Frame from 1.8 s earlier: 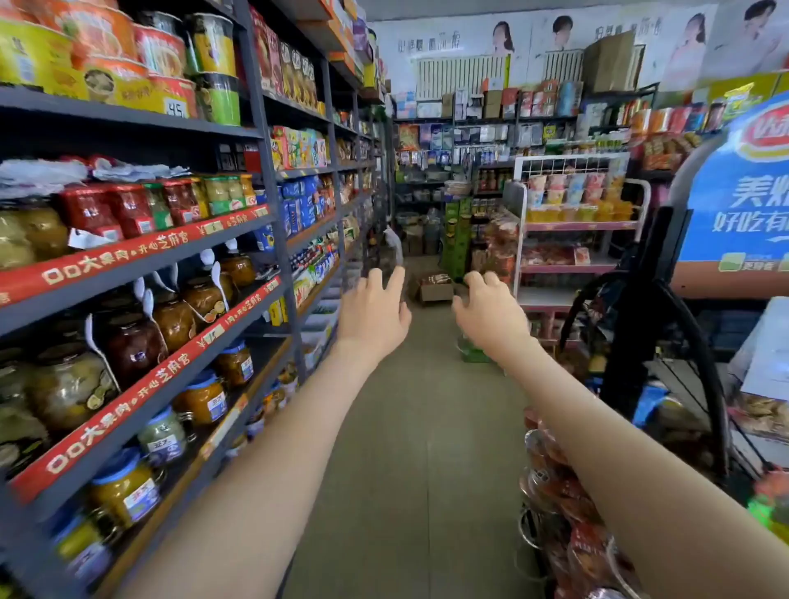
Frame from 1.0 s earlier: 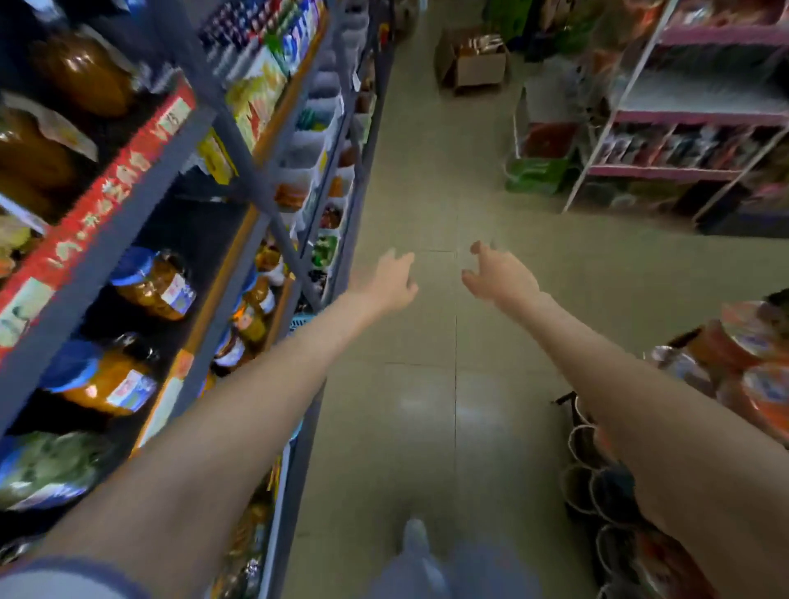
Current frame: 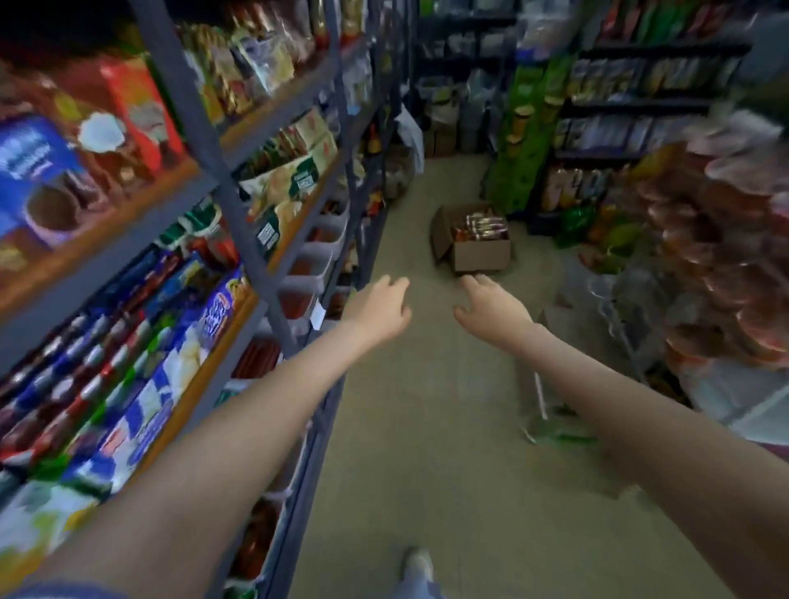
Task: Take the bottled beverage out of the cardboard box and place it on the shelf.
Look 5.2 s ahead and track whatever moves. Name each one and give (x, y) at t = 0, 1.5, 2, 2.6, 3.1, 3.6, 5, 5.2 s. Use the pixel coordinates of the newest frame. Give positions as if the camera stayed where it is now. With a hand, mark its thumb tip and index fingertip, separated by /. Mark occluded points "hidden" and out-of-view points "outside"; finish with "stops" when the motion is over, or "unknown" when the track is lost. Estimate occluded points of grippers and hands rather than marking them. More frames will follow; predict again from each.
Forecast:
left hand: (407, 302)/(403, 287) (511, 76)/(511, 68) (537, 74)/(534, 67) (522, 93)/(514, 90) (519, 129)/(507, 131) (499, 170)/(488, 174) (488, 210)/(477, 220) (490, 218)/(480, 229)
right hand: (458, 305)/(460, 284) (541, 79)/(544, 68) (557, 71)/(556, 60) (532, 90)/(523, 83) (515, 130)/(502, 127) (497, 169)/(484, 166) (494, 210)/(480, 210) (490, 221)/(478, 217)

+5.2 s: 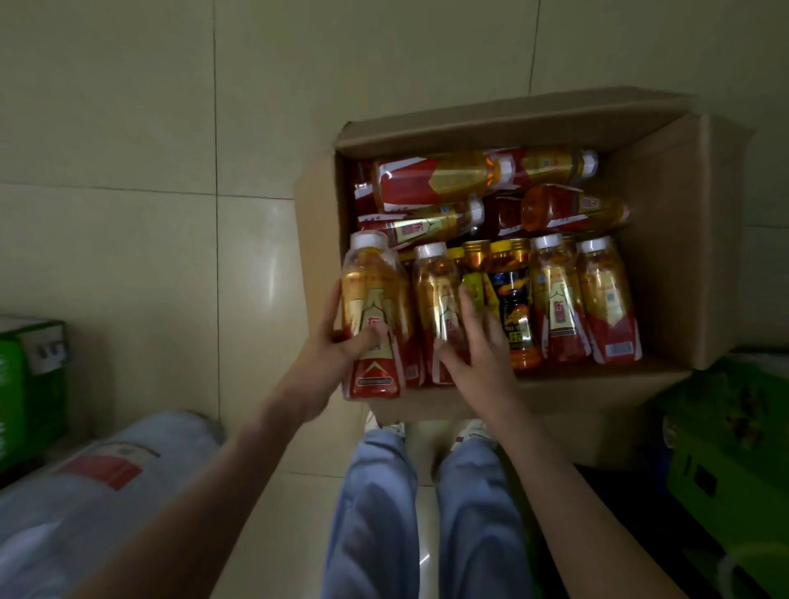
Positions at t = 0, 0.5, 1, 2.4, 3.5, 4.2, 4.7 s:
gold and red drink bottle with white cap: (374, 316) (334, 363) hidden hidden hidden hidden hidden
gold and red drink bottle with white cap: (439, 311) (470, 326) hidden hidden hidden hidden hidden
left hand: (386, 327)/(359, 272) (343, 379)/(314, 298) unknown
right hand: (432, 331)/(467, 274) (446, 362)/(514, 273) unknown

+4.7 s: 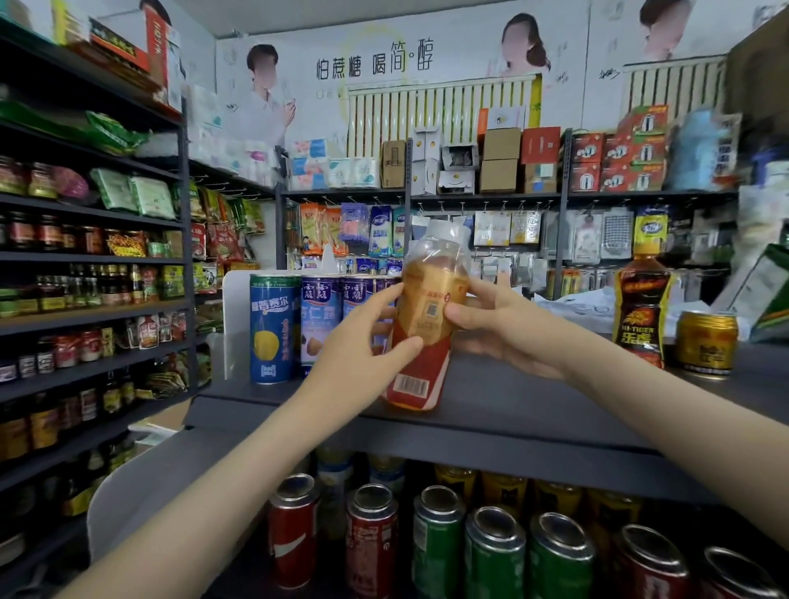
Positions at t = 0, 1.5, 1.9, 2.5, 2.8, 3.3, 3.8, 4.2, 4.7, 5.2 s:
gold and red drink bottle with white cap: (427, 316) (414, 310) stops
left hand: (420, 336)/(408, 280) (354, 354)/(376, 294) (305, 390)/(308, 345) outside outside outside outside outside outside outside
right hand: (439, 313)/(427, 288) (412, 325)/(430, 251) (360, 362)/(373, 288) outside outside outside outside outside outside outside/(21, 544)

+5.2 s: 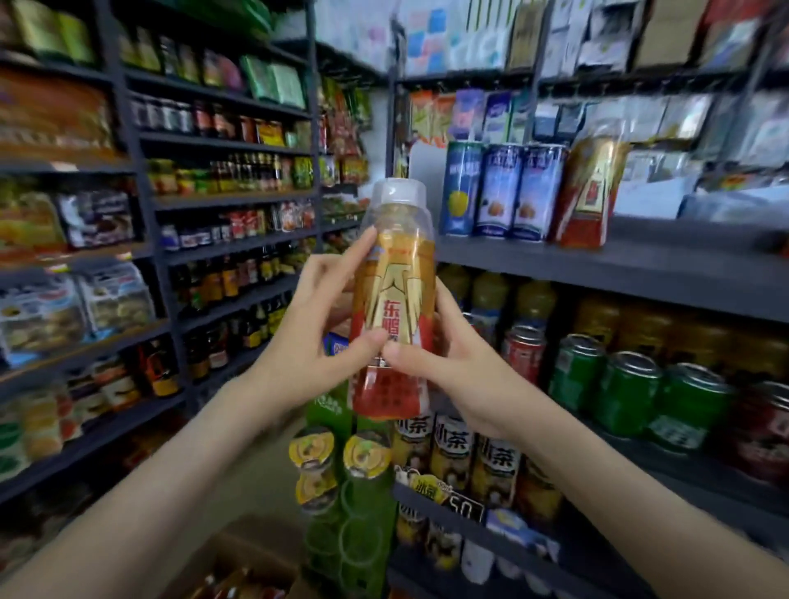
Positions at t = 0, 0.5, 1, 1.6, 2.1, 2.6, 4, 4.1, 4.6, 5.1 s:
gold and red drink bottle with white cap: (393, 300) (594, 144) (597, 181) (586, 178) stops
gold and red drink bottle with white cap: outside outside outside outside outside outside outside outside outside (147, 516)
gold and red drink bottle with white cap: (258, 597) (258, 597) (258, 597) (258, 597) (258, 597) (258, 597) (258, 597) (258, 597) (248, 595) (181, 494)
left hand: (385, 321)/(372, 227) (522, 183)/(529, 95) (530, 218)/(549, 162) (464, 283)/(467, 257) (164, 569)/(161, 539) outside outside outside outside (145, 495)/(144, 502)
right hand: (386, 352)/(400, 272) (573, 209)/(573, 146) (576, 218)/(597, 180) (479, 291)/(480, 249) (213, 520)/(215, 491) outside/(223, 590) outside/(225, 594) outside outside/(250, 582) (164, 497)/(185, 494)

